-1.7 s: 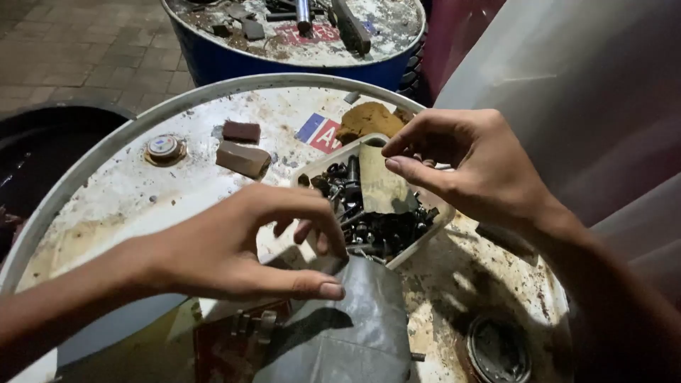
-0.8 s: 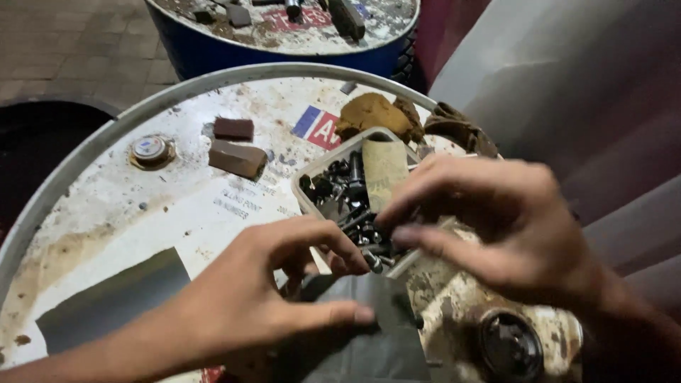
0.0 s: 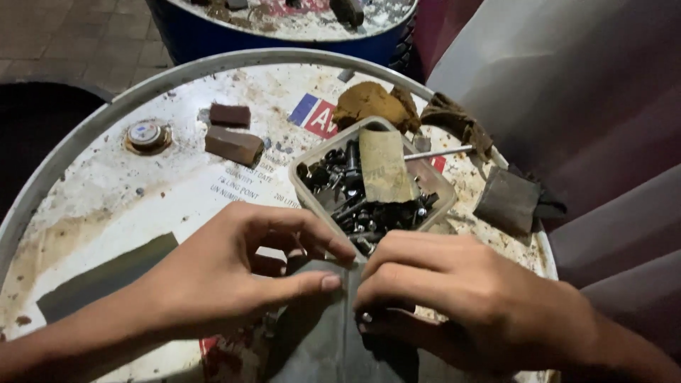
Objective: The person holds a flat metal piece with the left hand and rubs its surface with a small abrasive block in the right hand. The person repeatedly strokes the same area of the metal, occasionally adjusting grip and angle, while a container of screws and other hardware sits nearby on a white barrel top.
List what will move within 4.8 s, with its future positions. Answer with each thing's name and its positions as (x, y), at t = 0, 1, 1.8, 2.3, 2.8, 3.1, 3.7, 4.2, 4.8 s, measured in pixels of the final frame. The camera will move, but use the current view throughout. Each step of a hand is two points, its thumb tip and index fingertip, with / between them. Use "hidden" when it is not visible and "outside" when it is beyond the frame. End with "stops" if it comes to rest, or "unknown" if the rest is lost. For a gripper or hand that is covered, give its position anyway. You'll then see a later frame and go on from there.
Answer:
small metal piece: (367, 317) (371, 306) (373, 315) (372, 332) (366, 321) (382, 320) (378, 313) (369, 357) (380, 306)
left hand: (342, 282)/(356, 263) (346, 290)/(361, 272) (360, 286)/(353, 278) (358, 284)/(358, 269) (359, 283)/(356, 265) (360, 286)/(357, 268) stops
right hand: (372, 320)/(359, 309) (370, 311)/(369, 295) (375, 317)/(368, 301) (363, 335)/(366, 314) (368, 328)/(369, 301) (377, 321)/(380, 303) (378, 316)/(377, 300) outside/(358, 340) (376, 321)/(379, 305)

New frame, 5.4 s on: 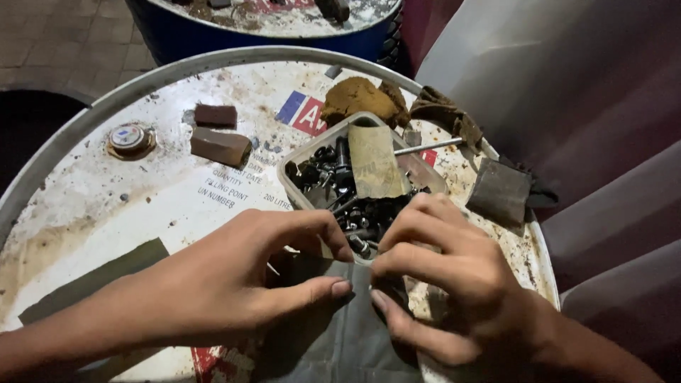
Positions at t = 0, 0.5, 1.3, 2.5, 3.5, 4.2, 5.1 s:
gray sandpaper sheet: (336, 323) (337, 324) (338, 328) (331, 326) (335, 328) (333, 331) (332, 339)
small metal piece: (376, 286) (371, 323) (373, 287) (354, 345) (364, 288) (359, 353) (362, 298)
left hand: (351, 290)/(351, 271) (347, 289)/(350, 268) (349, 289)/(349, 271) (343, 287)/(345, 268) (347, 282)/(353, 267) (342, 286)/(360, 270) (340, 306)/(355, 290)
right hand: (370, 289)/(374, 277) (370, 327)/(370, 316) (361, 291)/(370, 281) (356, 345)/(349, 329) (356, 295)/(356, 280) (349, 358)/(356, 334) (366, 302)/(358, 290)

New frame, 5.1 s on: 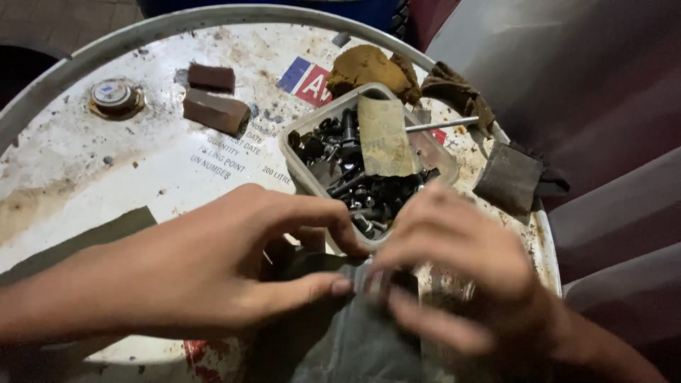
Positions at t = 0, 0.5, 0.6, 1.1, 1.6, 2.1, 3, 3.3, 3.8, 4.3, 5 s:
small metal piece: (373, 281) (369, 311) (378, 261) (371, 278) (363, 329) (366, 323) (379, 325) (379, 306) (371, 346) (375, 305) (381, 261)
left hand: (349, 288)/(364, 272) (346, 284)/(370, 235) (349, 280)/(373, 240) (349, 282)/(368, 260) (346, 289)/(367, 264) stops
right hand: (379, 285)/(369, 272) (365, 317)/(363, 294) (369, 267)/(374, 251) (371, 281)/(368, 270) (361, 332)/(359, 305) (365, 328)/(362, 298) (371, 328)/(375, 304) (384, 310)/(383, 295) (363, 360)/(362, 327) (378, 304)/(372, 304) (372, 270)/(379, 254)

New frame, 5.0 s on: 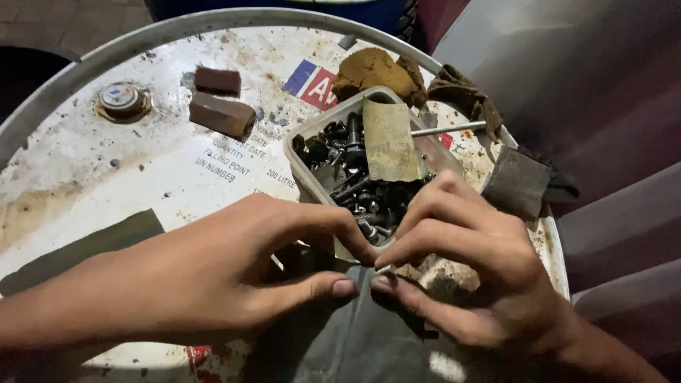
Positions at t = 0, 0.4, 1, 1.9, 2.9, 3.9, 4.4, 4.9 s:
small metal piece: (383, 269) (369, 340) (379, 315) (383, 306) (386, 301) (383, 297) (387, 312) (380, 327)
right hand: (373, 278)/(380, 262) (358, 348)/(359, 326) (378, 316)/(373, 296) (368, 315)/(374, 296) (384, 300)/(376, 286) (376, 302)/(377, 287) (383, 323)/(383, 299) (379, 331)/(375, 302)

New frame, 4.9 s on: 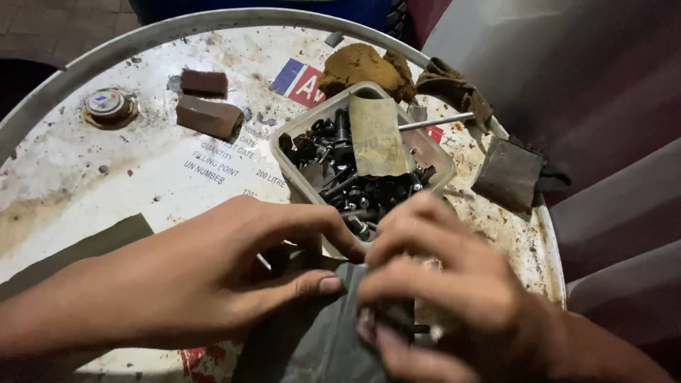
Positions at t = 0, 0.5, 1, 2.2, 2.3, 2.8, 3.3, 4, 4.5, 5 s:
gray sandpaper sheet: (330, 323) (329, 326) (329, 324) (330, 325) (328, 324) (330, 326) (331, 326) (330, 324) (347, 309) (347, 309)
small metal piece: (366, 321) (357, 325) (378, 342) (370, 291) (364, 327) (371, 308) (376, 299) (378, 332) hidden hidden
right hand: (365, 325)/(362, 296) (353, 330)/(355, 302) (355, 337)/(373, 317) (364, 295)/(366, 274) (366, 320)/(360, 296) (362, 310)/(367, 293) (367, 307)/(369, 293) (360, 335)/(368, 317) (366, 333)/(381, 318) (365, 327)/(378, 314)

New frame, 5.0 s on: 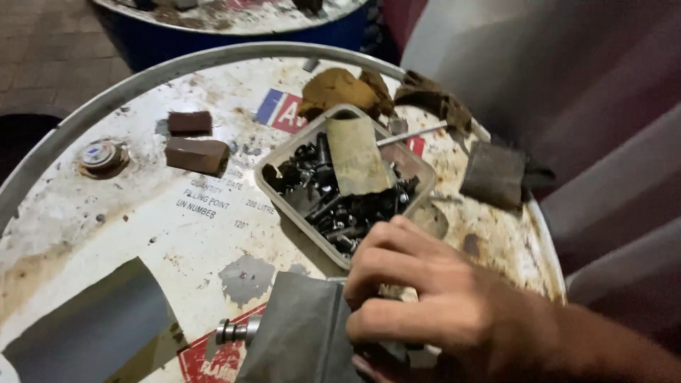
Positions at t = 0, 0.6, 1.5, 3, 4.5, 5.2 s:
gray sandpaper sheet: (319, 335) (310, 347) (310, 351) (299, 357) (307, 356) (305, 357)
left hand: (26, 310)/(48, 297) outside/(334, 321) outside/(339, 328) outside/(337, 375) outside/(329, 382) outside/(336, 380)
right hand: (340, 352)/(355, 337) outside/(340, 344) (331, 370)/(348, 349) outside/(347, 364) outside/(347, 359) outside/(348, 354)

